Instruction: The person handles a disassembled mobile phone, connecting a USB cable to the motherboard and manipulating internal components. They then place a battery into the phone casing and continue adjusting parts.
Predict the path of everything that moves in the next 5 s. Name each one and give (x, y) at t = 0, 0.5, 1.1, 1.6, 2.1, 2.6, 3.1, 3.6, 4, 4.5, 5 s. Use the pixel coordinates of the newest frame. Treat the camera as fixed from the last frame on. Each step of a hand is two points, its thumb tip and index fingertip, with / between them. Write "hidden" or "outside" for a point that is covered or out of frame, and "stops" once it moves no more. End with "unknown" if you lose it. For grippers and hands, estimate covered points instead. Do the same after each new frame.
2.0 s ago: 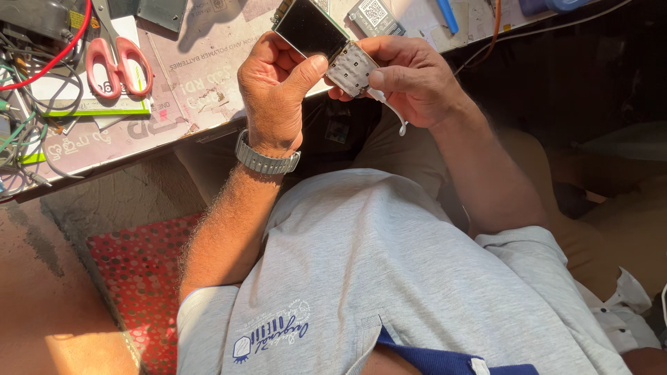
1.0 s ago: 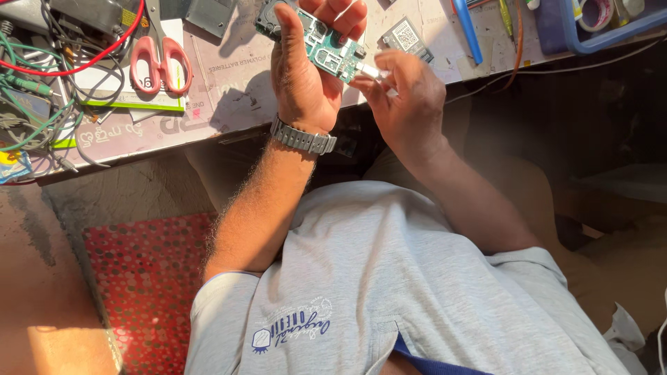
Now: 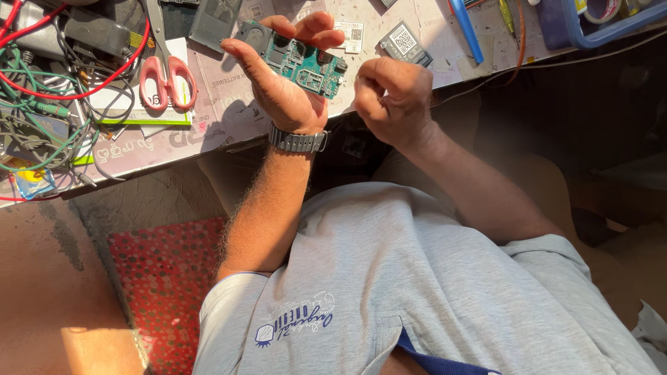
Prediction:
green phone motherboard with screen: (294, 60) (286, 61) (294, 63) (311, 62) (308, 76) (294, 81) (299, 88) (295, 80) stops
left hand: (222, 47)/(287, 26) (208, 42)/(286, 25) (241, 54)/(301, 21) (271, 76)/(291, 44) (296, 101)/(289, 40) (302, 114)/(290, 43) (301, 125)/(300, 64) (297, 119)/(292, 62) (287, 91)/(298, 73) (293, 92)/(304, 79) (294, 85)/(305, 76)

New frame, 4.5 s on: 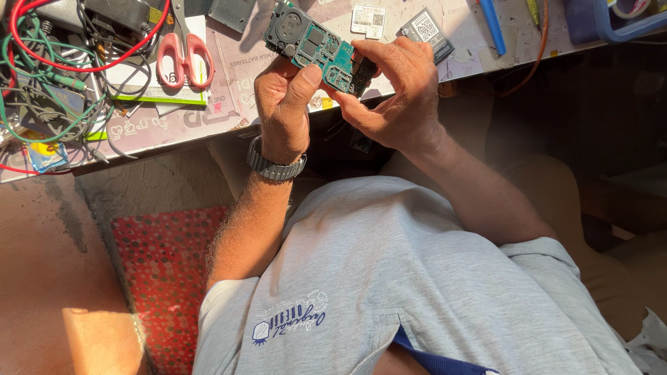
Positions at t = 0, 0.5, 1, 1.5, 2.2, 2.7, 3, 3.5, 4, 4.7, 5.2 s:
left hand: (310, 71)/(321, 59) (312, 64)/(323, 55) (329, 70)/(330, 54) (342, 68)/(338, 54) (335, 72)/(332, 56) (334, 76)/(333, 60) (342, 79)/(338, 62) (343, 77)/(339, 61) (341, 73)/(337, 60) (335, 73)/(329, 59) (341, 75)/(335, 61)
right hand: (339, 96)/(355, 48) (339, 102)/(354, 49) (336, 97)/(360, 50) (343, 93)/(366, 43) (333, 95)/(361, 50) (333, 99)/(362, 52) (333, 98)/(362, 53) (332, 99)/(362, 54) (330, 100)/(361, 55) (339, 112)/(355, 52) (365, 80)/(351, 66)

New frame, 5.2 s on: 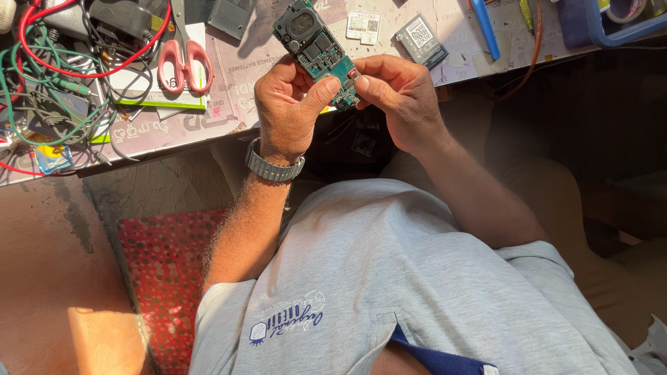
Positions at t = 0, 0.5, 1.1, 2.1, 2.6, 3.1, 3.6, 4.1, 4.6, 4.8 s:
green phone motherboard with screen: (320, 53) (322, 58) (329, 70) (339, 81) (339, 81) (340, 83) (345, 68) stops
left hand: (338, 78)/(331, 64) (341, 80)/(336, 64) (332, 79)/(334, 68) (338, 90)/(338, 76) (340, 92)/(338, 81) (328, 77)/(339, 76) (341, 93)/(337, 91) (343, 94)/(336, 90) (342, 99)/(340, 85) (342, 97)/(338, 83)
right hand: (361, 83)/(348, 69) (356, 85)/(345, 75) (352, 96)/(353, 95) (348, 73)/(352, 78) (347, 74)/(352, 79) (342, 78)/(350, 83) (355, 69)/(357, 60) (356, 69)/(357, 62) (356, 69)/(361, 63) (357, 67)/(362, 62)

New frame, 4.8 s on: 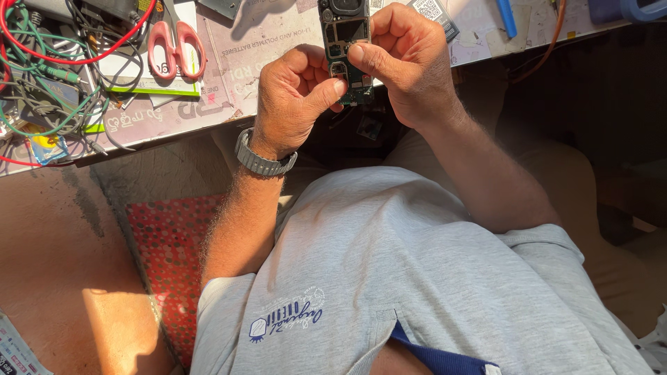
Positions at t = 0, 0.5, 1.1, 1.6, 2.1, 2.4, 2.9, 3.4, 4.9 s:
green phone motherboard with screen: (348, 48) (350, 42) (346, 44) (349, 42) (347, 37) (335, 39) (295, 30) hidden hidden
left hand: (341, 82)/(337, 66) (341, 95)/(341, 79) (339, 91)/(339, 81) (339, 92)/(339, 82) (338, 94)/(338, 79) (321, 72)/(293, 2) outside outside outside
right hand: (357, 48)/(362, 43) (359, 38)/(368, 36) (358, 40)/(362, 37) (357, 40)/(363, 37) (357, 42)/(363, 38) (348, 46)/(351, 40) (247, 81)/outside (214, 110)/outside (219, 116)/(188, 16)

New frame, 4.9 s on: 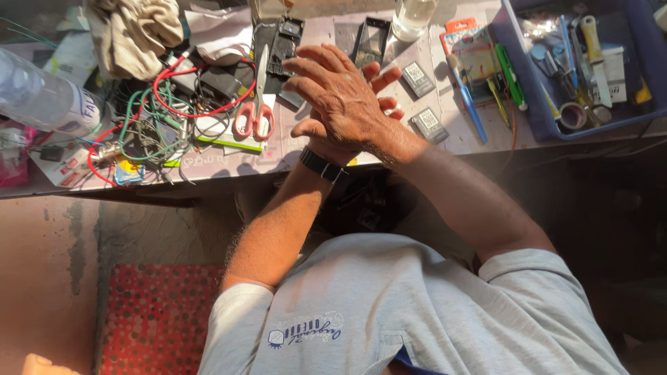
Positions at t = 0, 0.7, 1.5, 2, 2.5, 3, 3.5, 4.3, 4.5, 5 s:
green phone motherboard with screen: hidden (345, 113) (355, 125) (355, 130) (355, 131) (351, 127) (353, 126) (342, 119) stops
left hand: (299, 75)/(367, 60) (321, 81)/(361, 76) (356, 126)/(352, 121) (354, 128)/(353, 123) (354, 128)/(352, 125) (351, 125)/(349, 119) (347, 137)/(345, 137) (340, 141)/(335, 136) stops
right hand: (296, 143)/(288, 85) (392, 72)/(401, 67) (370, 125)/(365, 123) (366, 124)/(368, 130) (366, 125)/(368, 133) (367, 127)/(363, 126) (368, 131)/(365, 129) (362, 140)/(354, 130) stops

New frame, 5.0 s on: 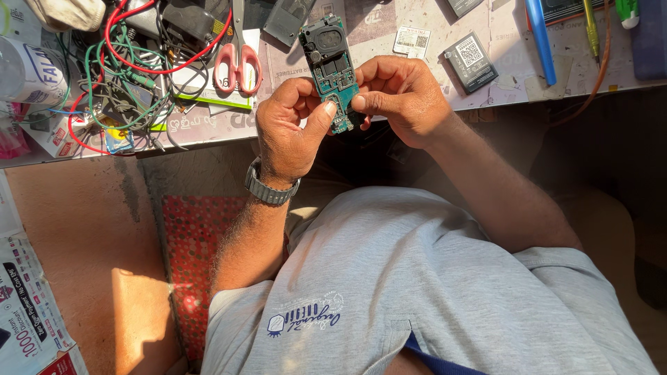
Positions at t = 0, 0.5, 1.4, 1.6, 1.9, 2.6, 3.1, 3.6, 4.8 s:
left hand: (332, 104)/(327, 95) (335, 107)/(327, 96) (333, 108)/(329, 95) (333, 108)/(329, 94) (333, 108)/(328, 95) (325, 111)/(325, 95) (307, 89)/(308, 40) (290, 52)/(347, 35) (284, 45)/(356, 21)
right hand: (357, 101)/(350, 87) (357, 101)/(350, 87) (357, 100)/(348, 85) (357, 100)/(348, 86) (357, 100)/(347, 85) (357, 101)/(347, 86) (353, 102)/(343, 86) (348, 92)/(342, 78) (348, 57)/(339, 57)

